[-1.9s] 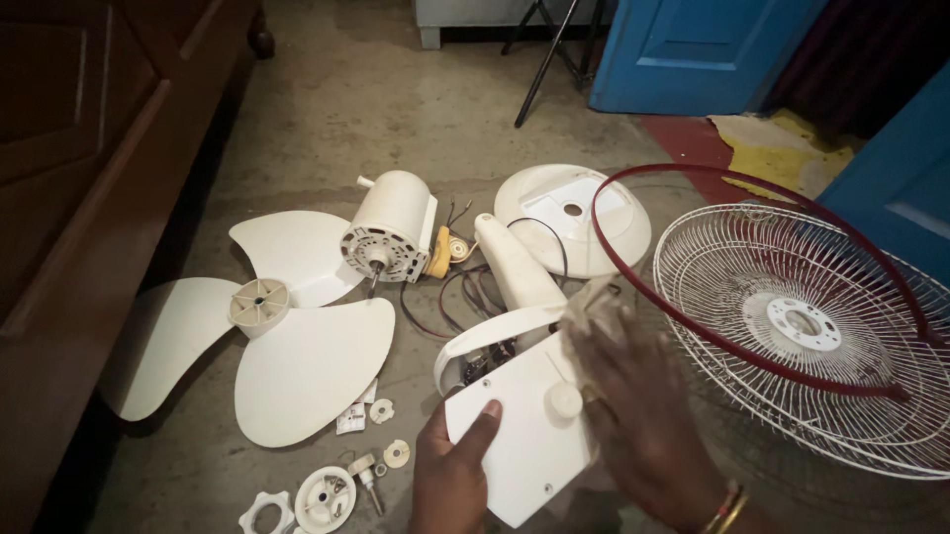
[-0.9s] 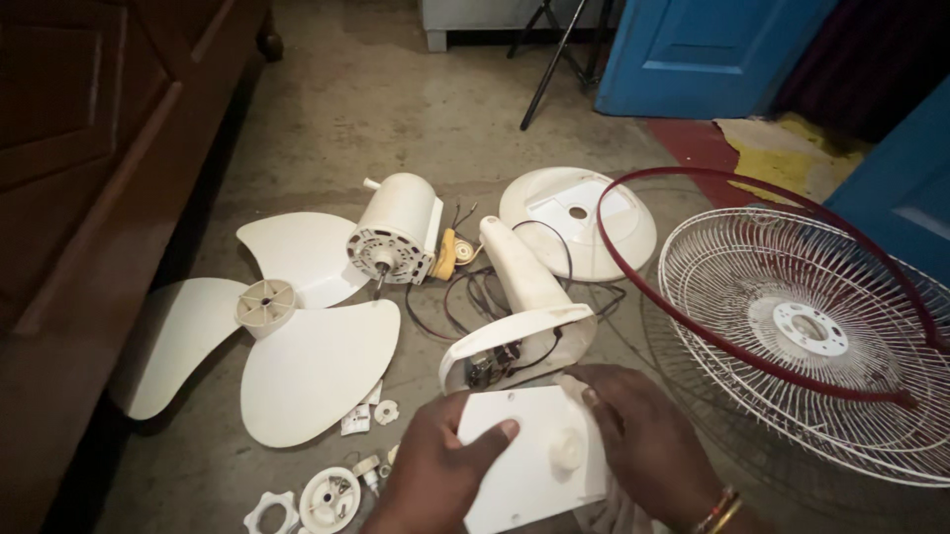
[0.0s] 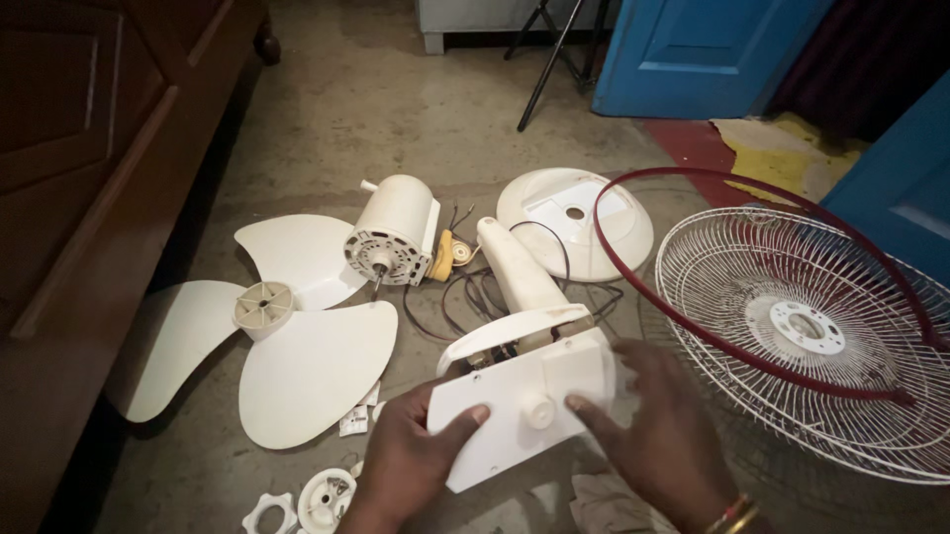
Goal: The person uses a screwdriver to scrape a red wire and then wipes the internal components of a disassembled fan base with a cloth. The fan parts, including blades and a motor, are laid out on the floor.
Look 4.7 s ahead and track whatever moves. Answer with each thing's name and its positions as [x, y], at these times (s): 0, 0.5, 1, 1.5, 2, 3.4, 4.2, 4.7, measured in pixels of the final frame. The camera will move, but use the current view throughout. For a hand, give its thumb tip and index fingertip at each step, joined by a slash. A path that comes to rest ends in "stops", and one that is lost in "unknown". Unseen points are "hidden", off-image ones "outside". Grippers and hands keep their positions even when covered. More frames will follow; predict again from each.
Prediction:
white plastic cover plate: [522, 409] [538, 406] [553, 372] [550, 385] [475, 381] [548, 410] [517, 360] [518, 358]
left hand: [481, 413]/[479, 390] [504, 441]/[496, 421] [477, 414]/[473, 396] [500, 419]/[482, 376] [442, 392]/[446, 396] [516, 429]/[516, 425] [481, 381]/[453, 329] [471, 385]/[457, 343]
right hand: [576, 403]/[619, 346] [598, 388]/[595, 395] [630, 347]/[624, 357] [630, 358]/[577, 378] [519, 454]/[539, 475] [523, 470]/[532, 447] [506, 369]/[491, 375] [500, 364]/[490, 371]

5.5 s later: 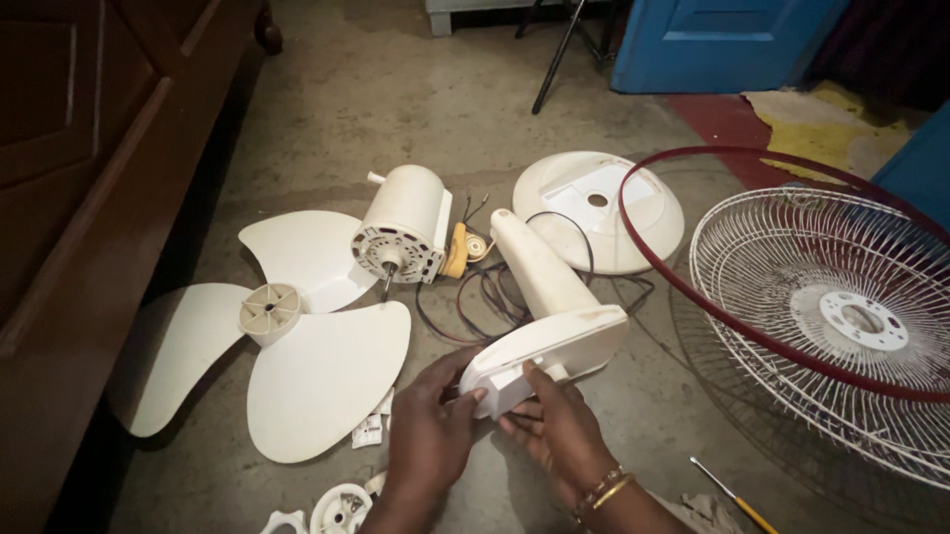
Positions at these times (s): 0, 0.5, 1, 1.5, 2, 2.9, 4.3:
white plastic cover plate: [545, 368] [540, 371] [542, 359] [532, 361] [528, 343] [545, 356] [568, 415]
white fan base with neck: [545, 303] [543, 304] [546, 290] [535, 291] [538, 270] [543, 288] [566, 350]
left hand: [477, 394]/[473, 349] [468, 382]/[468, 351] [458, 367]/[456, 337] [455, 365]/[451, 335] [436, 345]/[437, 335] [473, 392]/[460, 363] outside
right hand: [531, 366]/[522, 370] [585, 371]/[607, 361] [618, 323]/[611, 299] [608, 334]/[608, 312] [614, 304]/[624, 289] [616, 341]/[628, 327] outside

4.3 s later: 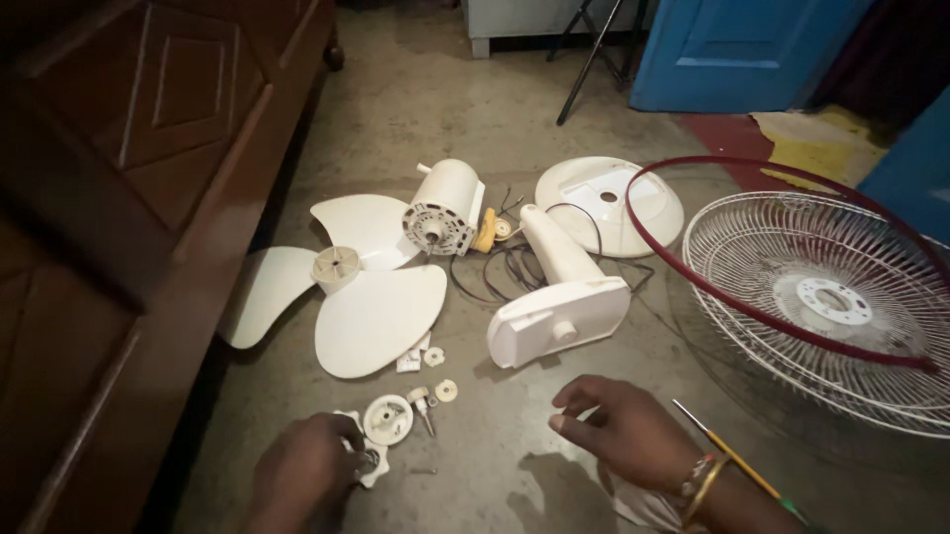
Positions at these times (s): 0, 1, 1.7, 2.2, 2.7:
white plastic cover plate: [560, 326] [560, 326] [560, 326] [560, 326] [563, 306]
small metal screw: hidden hidden [462, 436] [538, 371] hidden
left hand: [365, 461]/[353, 449] [352, 475]/[346, 475] [454, 450]/[457, 440] [540, 373]/[540, 367] [514, 325]/[501, 297]
right hand: [547, 421]/[553, 408] [519, 479]/[525, 453] [500, 436]/[499, 427] [551, 379]/[546, 378] [527, 321]/[532, 319]

